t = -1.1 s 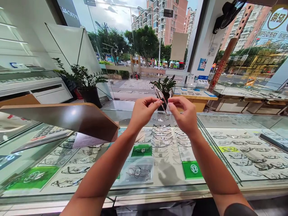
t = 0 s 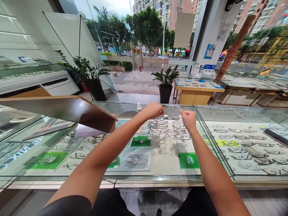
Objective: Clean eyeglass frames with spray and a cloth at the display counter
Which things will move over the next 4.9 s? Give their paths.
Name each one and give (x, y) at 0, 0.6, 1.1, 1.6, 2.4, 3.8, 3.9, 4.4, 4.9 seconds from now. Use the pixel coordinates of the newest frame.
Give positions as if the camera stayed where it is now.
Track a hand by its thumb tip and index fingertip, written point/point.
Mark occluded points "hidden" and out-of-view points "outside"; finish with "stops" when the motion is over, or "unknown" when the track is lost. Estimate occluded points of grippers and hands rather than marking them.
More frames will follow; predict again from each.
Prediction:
thin-rimmed eyeglasses: (163, 116) (170, 109) (170, 113) (171, 113) (168, 107) (161, 112) (160, 112) (163, 103) (155, 121)
left hand: (161, 114)/(162, 116) (172, 105)/(170, 108) (169, 118)/(170, 100) (168, 119)/(167, 106) (171, 106)/(168, 109) (160, 112)/(159, 109) (160, 112)/(159, 109) (161, 105)/(160, 107) (154, 124)/(153, 125)
right hand: (181, 110)/(188, 118) (172, 111)/(172, 114) (178, 114)/(181, 119) (177, 113)/(182, 118) (176, 111)/(175, 114) (179, 109)/(179, 115) (179, 109)/(179, 115) (176, 111)/(176, 117) (155, 126)/(157, 130)

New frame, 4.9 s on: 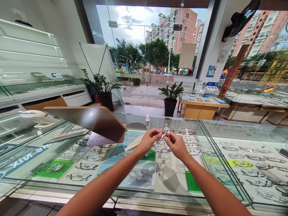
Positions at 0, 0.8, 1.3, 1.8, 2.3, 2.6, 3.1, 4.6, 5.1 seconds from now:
thin-rimmed eyeglasses: (164, 132) (154, 128) (156, 128) (158, 130) (161, 130) (162, 133) (162, 135) (169, 132) (163, 141)
small white spray bottle: (148, 122) (148, 122) (148, 122) (148, 122) (148, 122) (148, 122) (148, 122) (151, 130) (156, 135)
left hand: (163, 134)/(162, 136) (154, 127)/(152, 129) (156, 131)/(155, 132) (158, 133)/(157, 133) (160, 135)/(159, 136) (162, 137)/(161, 139) (162, 137)/(161, 140) (149, 119)/(154, 134) (158, 127)/(154, 140)
right hand: (164, 137)/(166, 141) (167, 135)/(169, 137) (161, 143)/(157, 135) (167, 137)/(168, 125) (166, 137)/(166, 127) (161, 141)/(161, 132) (160, 140)/(159, 137) (168, 133)/(166, 133) (162, 138)/(159, 142)

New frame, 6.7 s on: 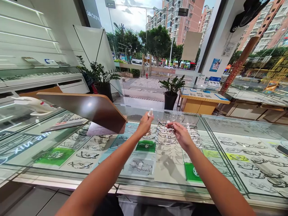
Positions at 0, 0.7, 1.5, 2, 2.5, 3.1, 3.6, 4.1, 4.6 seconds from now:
small white spray bottle: (150, 116) (143, 117) stops
cream cleaning cloth: (148, 133) (148, 133) (149, 128) (147, 130) (152, 122) (156, 130) (156, 125) (159, 124) (166, 121)
left hand: (153, 117)/(152, 118) (144, 119)/(143, 118) (150, 129)/(151, 127) (148, 130)/(145, 130) (153, 116)/(150, 120) (163, 126)/(156, 127) (157, 115)/(156, 118) (161, 118)/(156, 119) (162, 125)/(165, 119)

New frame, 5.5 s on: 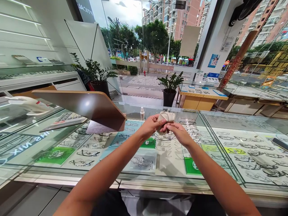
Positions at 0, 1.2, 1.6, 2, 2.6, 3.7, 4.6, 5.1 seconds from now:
thin-rimmed eyeglasses: (166, 121) (167, 102) (167, 99) (168, 99) (173, 99) stops
cream cleaning cloth: (167, 119) (165, 99) (166, 98) (166, 98) (170, 109) (169, 101) (166, 104) (167, 101)
left hand: (168, 119)/(165, 123) (167, 92)/(166, 98) (168, 97)/(167, 96) (162, 85)/(164, 94) (172, 96)/(173, 105) (178, 98)/(177, 94) (173, 92)/(176, 97) (176, 96)/(176, 96)
right hand: (167, 125)/(164, 131) (166, 104)/(165, 110) (168, 102)/(166, 105) (169, 99)/(167, 102) (175, 93)/(172, 95) (173, 90)/(169, 93) (174, 91)/(169, 92) (174, 93)/(170, 93)

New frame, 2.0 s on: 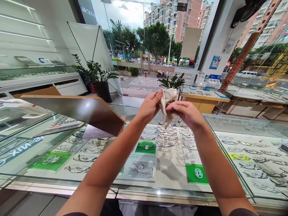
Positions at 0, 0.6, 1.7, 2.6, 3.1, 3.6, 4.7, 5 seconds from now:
thin-rimmed eyeglasses: (170, 104) (175, 105) (175, 105) (176, 105) (176, 104) (180, 105) (180, 105) (176, 107)
cream cleaning cloth: (168, 103) (172, 116) (172, 107) (168, 111) (170, 107) (173, 111) (172, 115) (169, 115)
left hand: (164, 90)/(165, 98) (175, 101)/(176, 110) (182, 104)/(180, 99) (176, 98)/(178, 102) (180, 102)/(179, 101) (184, 111)/(182, 104) (181, 108)/(181, 107) (178, 100)/(179, 105)
right hand: (172, 105)/(168, 108) (178, 98)/(174, 100) (177, 96)/(171, 98) (177, 97)/(171, 97) (178, 98)/(173, 99) (181, 97)/(176, 97) (181, 95)/(176, 97) (177, 98)/(173, 98)

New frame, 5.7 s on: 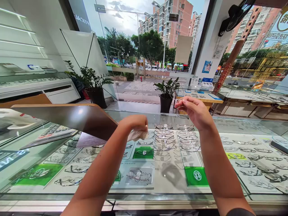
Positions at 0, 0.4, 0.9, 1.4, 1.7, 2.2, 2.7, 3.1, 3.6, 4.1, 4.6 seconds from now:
thin-rimmed eyeglasses: (177, 106) (180, 110) (175, 114) (176, 115) (172, 99) (168, 95) (168, 94) (168, 93) stops
left hand: (148, 132)/(144, 129) (152, 125)/(150, 122) (171, 117)/(170, 94) (172, 120)/(171, 103) (167, 111)/(159, 92) (162, 103)/(153, 88) (161, 101)/(156, 88) (162, 102)/(156, 87) (162, 99)/(152, 87) (161, 97)/(150, 88) (161, 97)/(150, 88)
right hand: (181, 100)/(180, 105) (179, 106)/(179, 112) (179, 109)/(179, 117) (179, 111)/(179, 119) (186, 105)/(184, 96) (179, 103)/(182, 91) (179, 102)/(182, 91) (179, 102)/(181, 91) (179, 101)/(181, 90) (178, 100)/(184, 93) (178, 99)/(186, 94)

